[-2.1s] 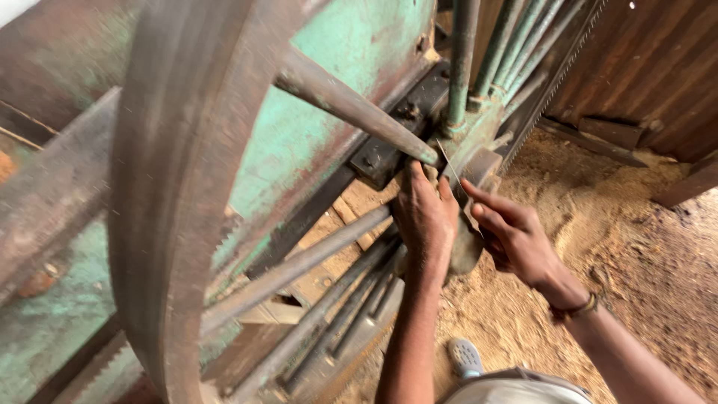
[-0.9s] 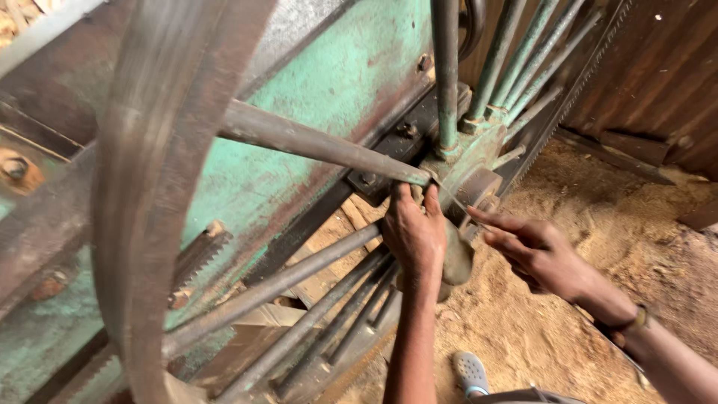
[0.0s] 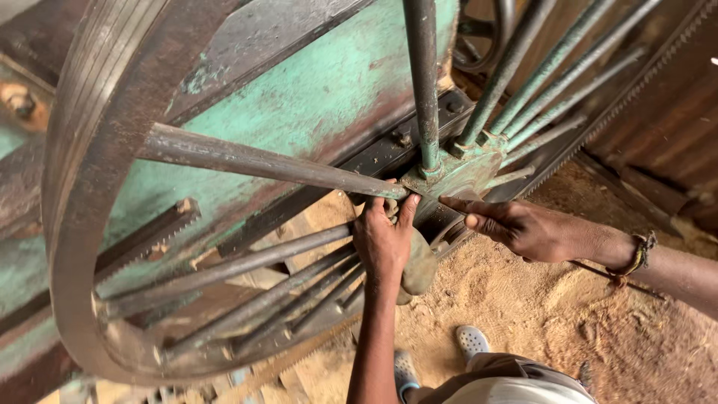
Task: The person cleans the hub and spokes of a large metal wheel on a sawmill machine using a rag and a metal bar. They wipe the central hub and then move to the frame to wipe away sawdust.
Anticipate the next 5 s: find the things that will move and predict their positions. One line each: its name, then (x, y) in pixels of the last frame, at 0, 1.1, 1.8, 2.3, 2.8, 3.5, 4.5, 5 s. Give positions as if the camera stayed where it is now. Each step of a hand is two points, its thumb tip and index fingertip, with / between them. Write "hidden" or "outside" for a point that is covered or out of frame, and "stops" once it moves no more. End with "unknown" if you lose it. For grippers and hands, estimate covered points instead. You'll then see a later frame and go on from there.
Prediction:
olive green rag: (417, 264) (434, 252) (411, 280) (390, 250) (406, 288) (438, 338) (414, 297) (327, 301)
long flat steel ruler: (561, 258) (562, 225) (585, 211) (569, 197) (556, 186) (470, 319) (503, 360) (526, 291)
left hand: (418, 195)/(391, 182) (435, 190)/(406, 183) (391, 233)/(382, 227) (413, 234)/(381, 218) (409, 228)/(376, 213) (419, 249)/(433, 260) (369, 250)/(383, 261) (384, 235)/(378, 236)
right hand: (480, 227)/(465, 215) (476, 194)/(466, 199) (610, 196)/(562, 179) unknown

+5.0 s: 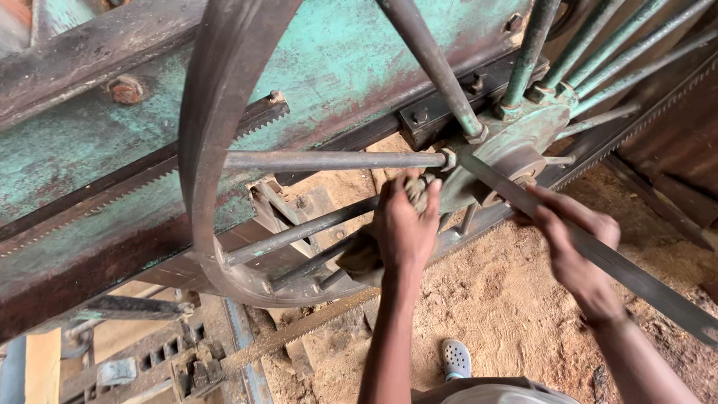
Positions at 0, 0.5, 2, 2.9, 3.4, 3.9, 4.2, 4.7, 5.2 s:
olive green rag: (365, 249) (388, 256) (393, 259) (392, 260) (393, 260) (403, 265) (408, 267) (389, 269) (378, 266)
long flat steel ruler: (589, 247) (548, 232) (569, 257) (536, 262) (569, 247) (571, 220) (573, 217) (543, 256) (521, 261)
left hand: (436, 183)/(425, 189) (455, 189)/(433, 188) (458, 191)/(437, 193) (460, 194)/(438, 188) (461, 187)/(440, 195) (465, 191)/(448, 195) (467, 191)/(447, 186) (459, 197)/(439, 200) (448, 224)/(436, 218)
right hand: (544, 207)/(536, 191) (515, 183)/(505, 178) (508, 193)/(506, 189) (489, 182)/(488, 181) (495, 167)/(494, 169) (484, 156)/(486, 153) (488, 157)/(491, 154) (482, 172)/(483, 169) (481, 181)/(483, 177)

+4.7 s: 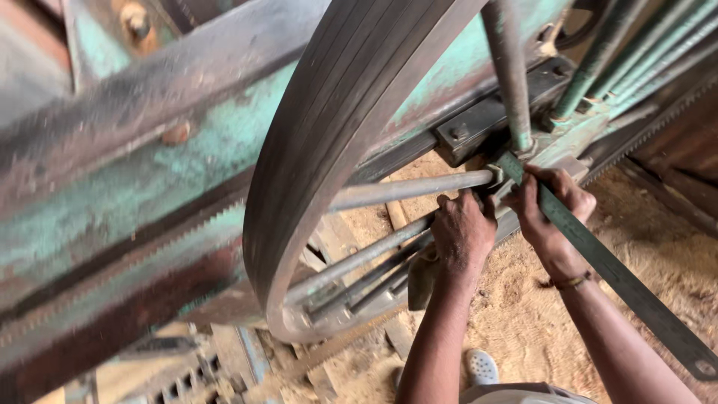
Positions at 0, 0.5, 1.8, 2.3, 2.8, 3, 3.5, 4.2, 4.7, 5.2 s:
olive green rag: (421, 278) (407, 275) (405, 278) (406, 281) (417, 283) (421, 280) (419, 272) (411, 273) (415, 278) (420, 276)
long flat steel ruler: (600, 258) (572, 264) (618, 273) (633, 266) (621, 272) (674, 241) (593, 318) (579, 236) (703, 236) (711, 199)
left hand: (491, 198)/(468, 203) (479, 226)/(464, 221) (479, 212)/(459, 204) (472, 214)/(454, 207) (476, 213)/(456, 201) (476, 209)/(455, 196) (477, 206)/(454, 189) (471, 212)/(450, 199) (474, 211)/(454, 196) (478, 207)/(455, 193)
right hand: (524, 173)/(524, 170) (520, 181)/(521, 177) (564, 180)/(566, 173) (566, 180)/(568, 173) (559, 191)/(558, 179) (600, 163)/(614, 140) (528, 188)/(531, 196) (554, 166)/(555, 174) (585, 165)/(580, 170) (606, 133)/(604, 135)

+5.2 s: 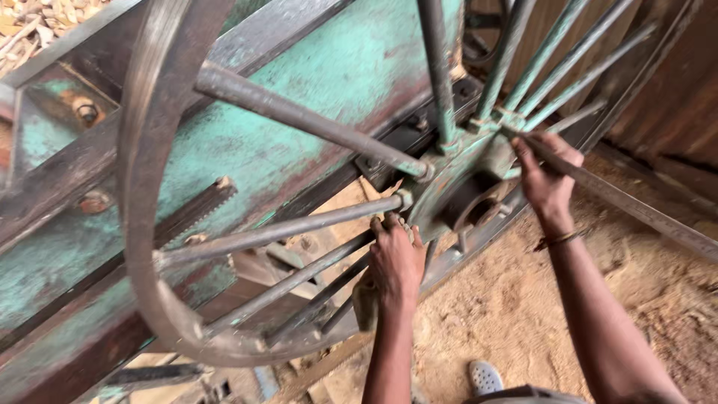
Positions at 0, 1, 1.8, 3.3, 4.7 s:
olive green rag: (366, 297) (392, 250) (397, 244) stops
long flat steel ruler: (611, 193) (590, 189) (588, 224) (586, 212) (587, 120)
left hand: (411, 227)/(392, 216) (450, 183)/(436, 155) (453, 179)/(441, 153) (446, 172)/(436, 154) (450, 172)/(439, 161)
right hand: (512, 145)/(512, 146) (487, 142)/(494, 146) (482, 148)/(487, 159) (478, 148)/(481, 154) (493, 120)/(494, 117)

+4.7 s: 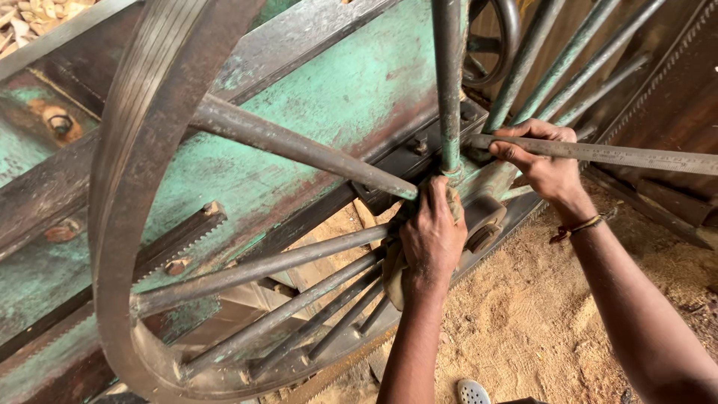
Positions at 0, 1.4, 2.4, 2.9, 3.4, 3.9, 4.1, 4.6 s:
long flat steel ruler: (600, 154) (599, 174) (617, 212) (628, 92) (560, 49) (583, 55) (584, 54) (555, 44)
right hand: (501, 145)/(502, 142) (527, 156)/(517, 164) (512, 155)/(506, 155) (510, 137)/(505, 140) (518, 117)/(515, 108) (520, 141)/(523, 136) (518, 139)/(513, 129) (520, 124)/(519, 128)

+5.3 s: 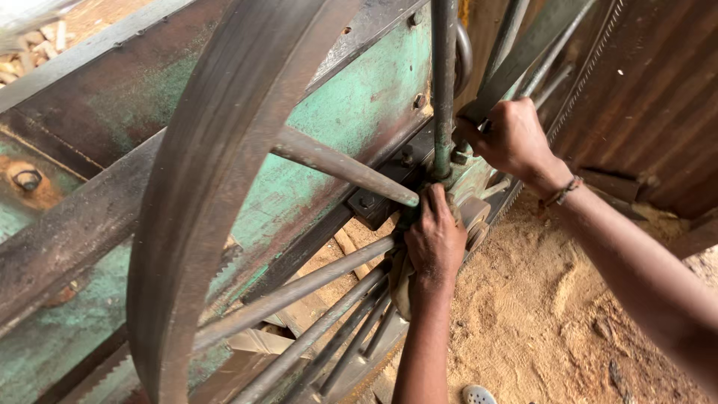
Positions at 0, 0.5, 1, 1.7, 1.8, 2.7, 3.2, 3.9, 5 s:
olive green rag: (401, 281) (399, 285) (400, 286) (400, 290) (399, 286) (401, 286) (453, 282) outside (375, 344)
long flat steel ruler: (527, 50) (524, 64) (518, 60) (514, 62) (534, 65) (621, 45) (439, 168) outside (535, 203)
left hand: (450, 203)/(441, 190) (457, 214)/(441, 192) (456, 213)/(442, 188) (455, 217)/(440, 193) (454, 211)/(440, 191) (455, 199)/(440, 185) (354, 263)/(357, 249) outside (331, 319)/(339, 318)
right hand: (465, 120)/(463, 122) (467, 123)/(467, 128) (471, 117)/(471, 130) (475, 123)/(471, 124) (475, 132)/(468, 132) (523, 103)/(516, 103) (432, 183)/(435, 177) outside (470, 210)/(463, 210)

